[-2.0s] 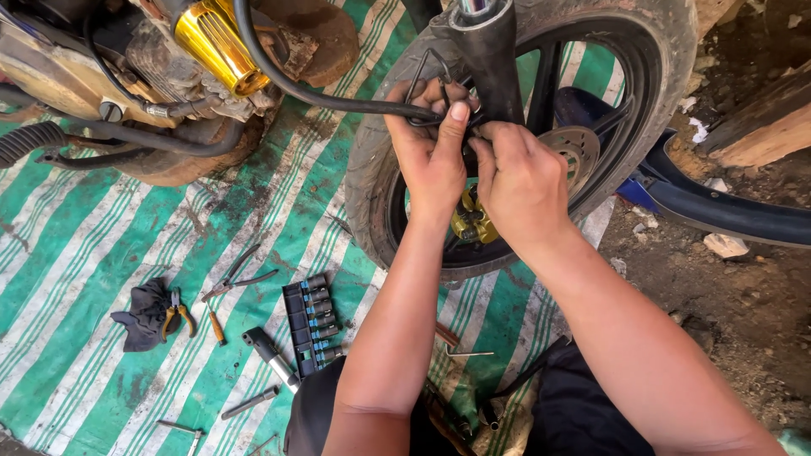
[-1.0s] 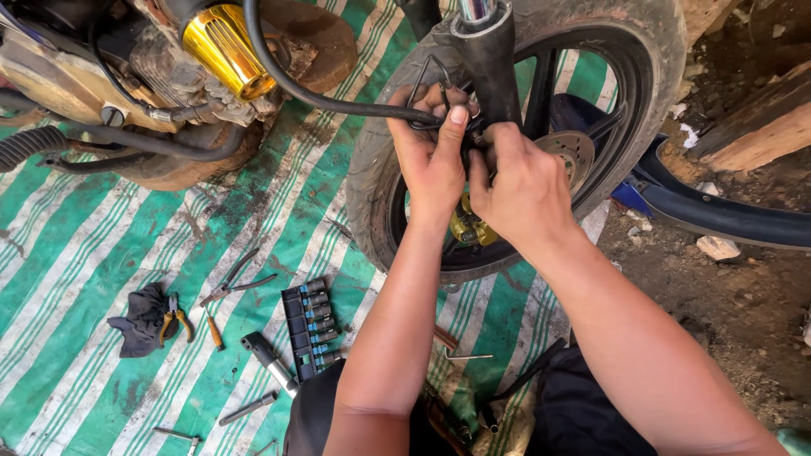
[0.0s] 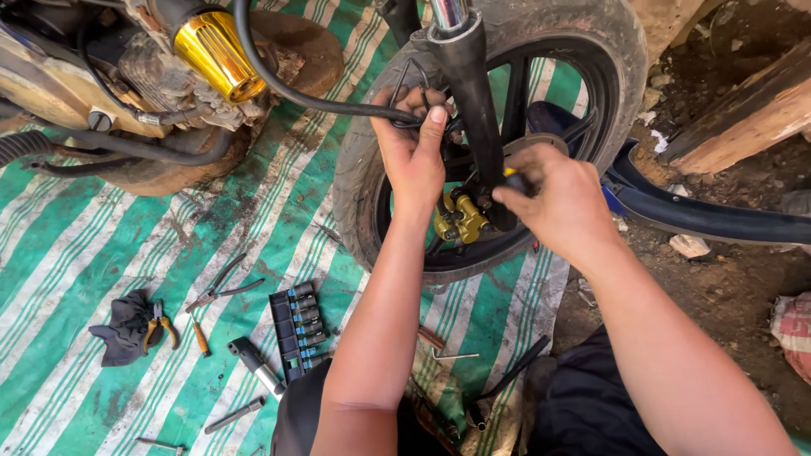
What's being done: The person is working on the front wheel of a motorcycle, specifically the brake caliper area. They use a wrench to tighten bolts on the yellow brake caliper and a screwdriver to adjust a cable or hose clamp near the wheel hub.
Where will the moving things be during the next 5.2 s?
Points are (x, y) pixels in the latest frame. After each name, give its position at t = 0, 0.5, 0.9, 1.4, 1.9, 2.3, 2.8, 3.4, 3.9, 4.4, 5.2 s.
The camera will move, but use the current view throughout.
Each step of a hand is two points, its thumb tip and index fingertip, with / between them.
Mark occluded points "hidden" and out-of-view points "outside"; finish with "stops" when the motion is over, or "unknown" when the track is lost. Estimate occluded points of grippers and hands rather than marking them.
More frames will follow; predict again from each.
stubby black and yellow screwdriver: (517, 182) (485, 151) (483, 144) (482, 137) (489, 144) (480, 142) (488, 147) (492, 139) (489, 146) stops
left hand: (435, 108)/(406, 87) (451, 111)/(416, 87) (418, 114)/(393, 110) (439, 189)/(424, 184) (441, 194)/(432, 189) (442, 197)/(434, 191) (446, 194)/(437, 183) (426, 187)/(422, 179) (428, 189)/(425, 182) stops
right hand: (502, 194)/(511, 165) (473, 153)/(486, 137) (466, 153)/(491, 135) (477, 153)/(489, 131) (472, 152)/(500, 137) (470, 152)/(496, 146) (483, 162)/(503, 143) (485, 157)/(506, 138) (479, 159)/(501, 145) (475, 166)/(491, 138) (471, 166)/(495, 138)

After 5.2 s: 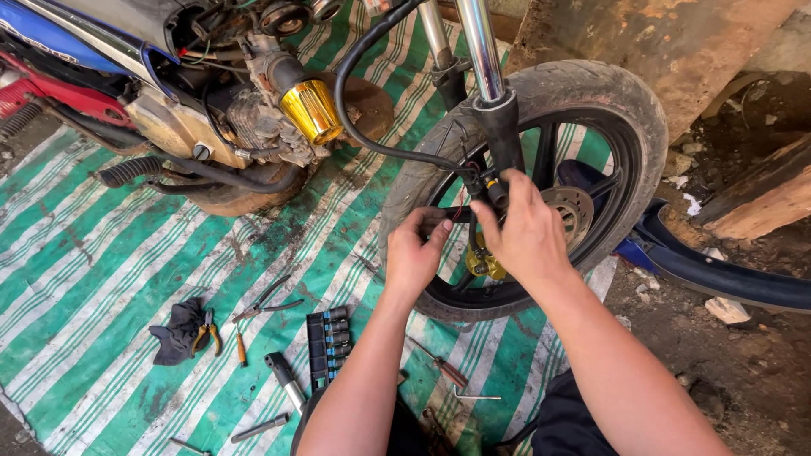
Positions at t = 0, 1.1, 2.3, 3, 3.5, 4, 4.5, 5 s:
right hand: (482, 204)/(503, 182) (488, 197)/(516, 197) (492, 195)/(521, 196) (495, 197)/(518, 187) (493, 191)/(519, 198) (481, 210)/(513, 187) (488, 208)/(510, 183) (493, 200)/(515, 191)

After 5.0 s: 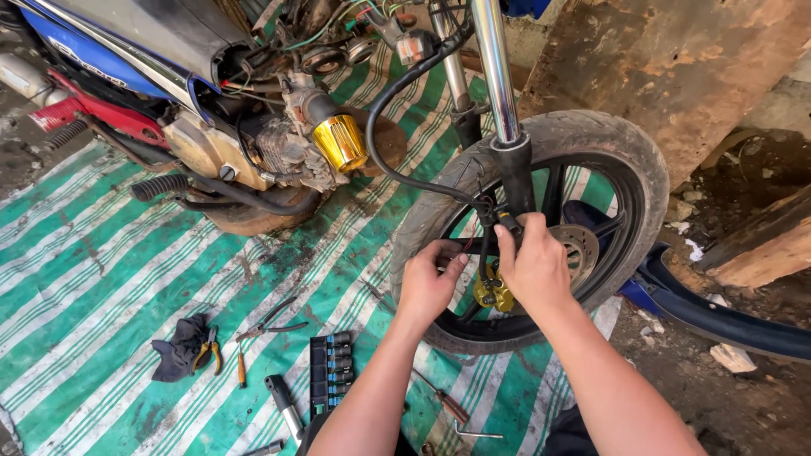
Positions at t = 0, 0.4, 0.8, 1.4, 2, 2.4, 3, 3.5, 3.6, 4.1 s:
right hand: (501, 228)/(521, 222) (501, 225)/(521, 232) (497, 227)/(518, 226) (485, 231)/(522, 227) (496, 234)/(518, 214) (497, 237)/(517, 214) (497, 230)/(518, 224) (487, 229)/(515, 216) (486, 233)/(510, 212) (494, 231)/(513, 214)

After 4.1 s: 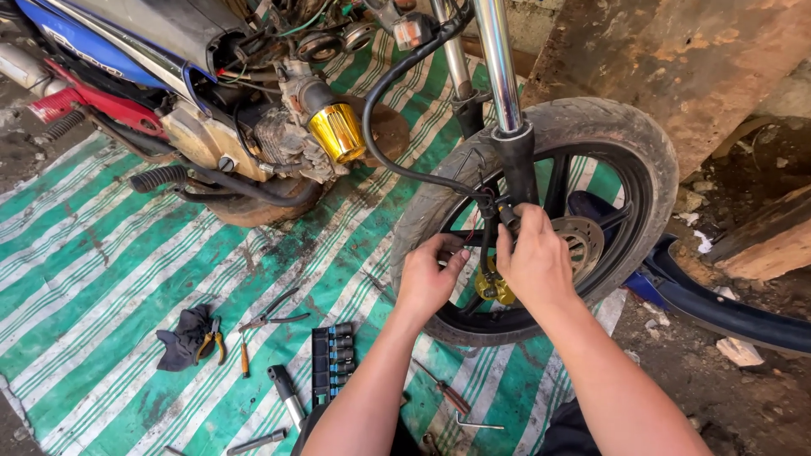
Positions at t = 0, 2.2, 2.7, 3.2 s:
left hand: (463, 254)/(459, 247) (399, 283)/(391, 269) (408, 278)/(400, 265) (384, 286)/(375, 274)

